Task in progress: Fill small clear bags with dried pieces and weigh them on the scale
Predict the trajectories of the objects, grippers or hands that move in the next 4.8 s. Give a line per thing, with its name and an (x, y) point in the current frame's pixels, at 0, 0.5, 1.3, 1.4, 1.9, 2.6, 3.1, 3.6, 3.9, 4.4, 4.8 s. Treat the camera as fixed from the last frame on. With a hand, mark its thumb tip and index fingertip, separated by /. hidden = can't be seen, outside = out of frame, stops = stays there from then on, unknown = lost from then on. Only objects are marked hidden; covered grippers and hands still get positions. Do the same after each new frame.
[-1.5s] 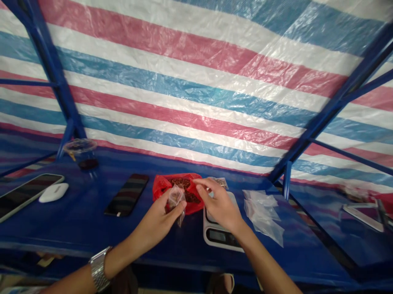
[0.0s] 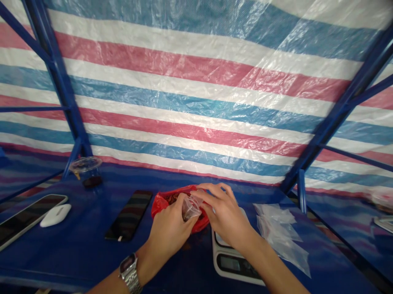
small clear zip bag: (190, 209) (189, 208) (183, 203) (188, 207) (233, 221) (234, 221) (234, 221) (230, 224) (226, 222) (231, 227) (235, 225)
small clear plastic scoop cup: (196, 201) (195, 201) (188, 202) (187, 202) (183, 203) stops
left hand: (193, 212)/(189, 205) (190, 212)/(188, 205) (184, 205)/(179, 189) (190, 208)/(184, 189) (233, 228)/(230, 209) (218, 207)/(217, 199) (220, 207)/(219, 198) (228, 210)/(226, 204) (226, 207)/(226, 215) (234, 213)/(233, 219) (237, 215)/(235, 222)
right hand: (205, 201)/(189, 194) (202, 203)/(188, 194) (192, 207)/(188, 199) (199, 206)/(195, 205) (245, 215)/(236, 207) (261, 207)/(253, 205) (250, 207)/(245, 209) (241, 211)/(237, 208) (238, 212)/(234, 202) (239, 214)/(234, 203) (241, 216)/(242, 207)

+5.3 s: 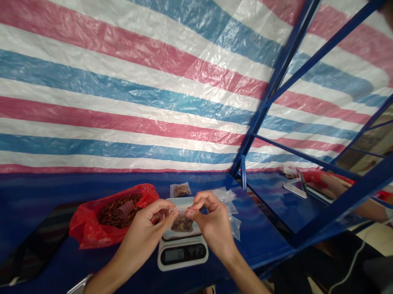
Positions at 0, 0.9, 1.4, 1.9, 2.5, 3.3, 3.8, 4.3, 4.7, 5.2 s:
small clear zip bag: (182, 218) (193, 190) (197, 190) stops
small clear zip bag: hidden hidden hidden (176, 216) (144, 202) (77, 214) (99, 207) (89, 209) (110, 211) (125, 210)
small clear plastic scoop cup: (126, 209) (126, 209) (126, 209) (126, 209) hidden hidden (136, 208) (129, 218) (132, 198) (128, 204)
left hand: (178, 211)/(178, 213) (141, 229)/(143, 214) (155, 236)/(160, 220) (175, 225)/(172, 205) (144, 200)/(147, 192) (79, 210)/(76, 218) (108, 218)/(105, 203) (104, 218)/(100, 204) (105, 222)/(118, 206) (130, 211)/(133, 203)
right hand: (185, 209)/(193, 202) (190, 177)/(189, 175) (221, 193)/(216, 188) (187, 204)/(182, 204) (151, 214)/(151, 201) (129, 215)/(118, 212) (142, 211)/(136, 205) (130, 223)/(117, 221) (135, 204)/(129, 194) (139, 208)/(111, 203)

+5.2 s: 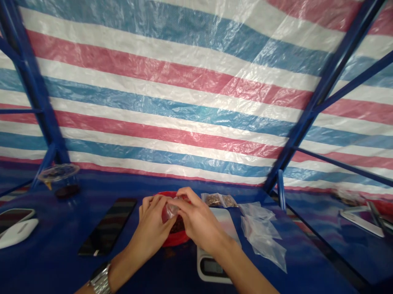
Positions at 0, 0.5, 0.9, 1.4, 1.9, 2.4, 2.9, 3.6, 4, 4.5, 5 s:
small clear zip bag: (170, 210) (161, 201) (166, 231) (156, 222) (164, 220) (154, 216) (150, 213) (151, 212) (160, 213) (162, 215) (149, 210)
small clear plastic scoop cup: (176, 204) (180, 199) (178, 222) (175, 216) (174, 214) (178, 207) (169, 215) (171, 220) (174, 202) (164, 210) (175, 203)
left hand: (174, 211)/(176, 205) (169, 197)/(166, 196) (175, 229)/(170, 238) (170, 218)/(165, 224) (172, 222)/(171, 215) (161, 216)/(158, 216) (155, 222)/(156, 214) (162, 217)/(161, 210) (167, 215)/(167, 212) (170, 214)/(174, 212) (161, 211)/(157, 212)
right hand: (185, 210)/(165, 201) (182, 204)/(172, 194) (183, 218)/(176, 220) (180, 219)/(173, 214) (176, 220)/(163, 213) (181, 209)/(173, 201) (172, 218)/(164, 213) (174, 223)/(168, 218) (179, 207)/(174, 200) (170, 214)/(152, 211) (179, 206)/(171, 200)

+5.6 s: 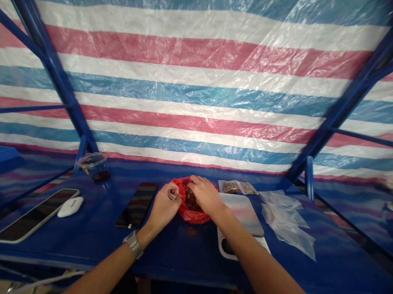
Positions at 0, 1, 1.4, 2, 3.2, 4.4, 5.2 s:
small clear zip bag: (173, 194) (179, 196) (178, 196) (161, 189) (180, 200) (176, 196) (194, 196)
small clear plastic scoop cup: hidden (189, 190) (183, 191) (204, 189) (198, 196) (187, 187) hidden
red plastic bag of dried pieces: (193, 202) (195, 211) (195, 211) (190, 199) (194, 199) (191, 196) (191, 196)
left hand: (179, 199)/(178, 196) (184, 197)/(185, 195) (187, 196)/(185, 189) (161, 191)/(165, 190) (184, 203)/(183, 203) (180, 197)/(181, 193) (192, 181)/(193, 179)
right hand: (196, 189)/(188, 190) (194, 194)/(183, 187) (192, 193)/(175, 188) (213, 189)/(203, 188) (202, 198)/(196, 195) (192, 188)/(185, 182) (191, 204)/(188, 190)

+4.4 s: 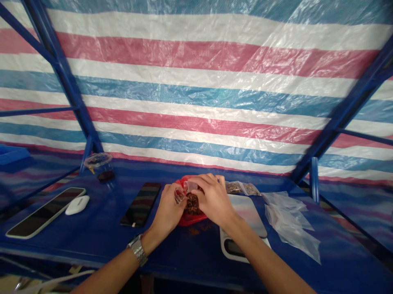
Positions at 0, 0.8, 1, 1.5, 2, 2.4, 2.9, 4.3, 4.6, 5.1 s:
small clear zip bag: (179, 196) (197, 197) (204, 189) (198, 196) (199, 198) (201, 198) (207, 196) (246, 216) (246, 216) (221, 193)
small clear plastic scoop cup: (190, 187) hidden hidden hidden hidden hidden hidden hidden hidden (200, 196)
left hand: (183, 197)/(184, 193) (195, 181)/(196, 179) (207, 186)/(203, 175) (197, 194)/(203, 194) (195, 195)/(200, 194) (194, 193)/(202, 192) (206, 193)/(208, 184) (207, 192)/(213, 196) (207, 191)/(213, 197) (226, 230)/(232, 247)
right hand: (195, 188)/(188, 182) (194, 204)/(191, 190) (205, 196)/(204, 188) (206, 193)/(201, 190) (200, 196)/(191, 188) (205, 188)/(201, 184) (212, 191)/(207, 191) (255, 182)/(246, 181) (242, 195)/(243, 195) (218, 196)/(215, 187)

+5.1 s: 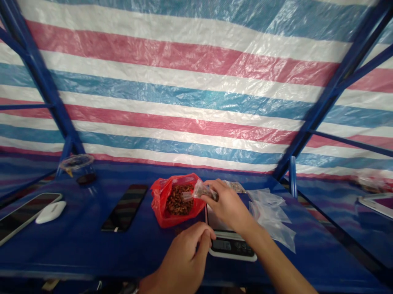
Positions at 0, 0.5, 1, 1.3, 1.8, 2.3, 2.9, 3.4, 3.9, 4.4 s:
small clear zip bag: (205, 192) (183, 191) (207, 188) (225, 201) (231, 211) (231, 211) (227, 207) (183, 192) (158, 188) (173, 191)
small clear plastic scoop cup: (187, 197) (187, 197) (187, 197) (187, 197) (187, 197) (187, 197) (187, 197) (184, 197) (181, 198) (188, 181)
left hand: (209, 228)/(214, 244) (207, 232)/(213, 247) (195, 205)/(202, 213) (208, 206)/(213, 206) (207, 204)/(210, 203) (204, 206)/(209, 206) (205, 212)/(210, 211) (187, 189)/(188, 185) (165, 183)/(165, 182) (179, 192)/(180, 183)
right hand: (204, 196)/(201, 187) (186, 193)/(181, 188) (207, 184)/(203, 180) (224, 195)/(218, 188) (240, 186)/(233, 182) (245, 182)/(239, 181) (226, 207)/(224, 198) (195, 193)/(189, 189) (185, 197)/(179, 195) (194, 183)/(189, 179)

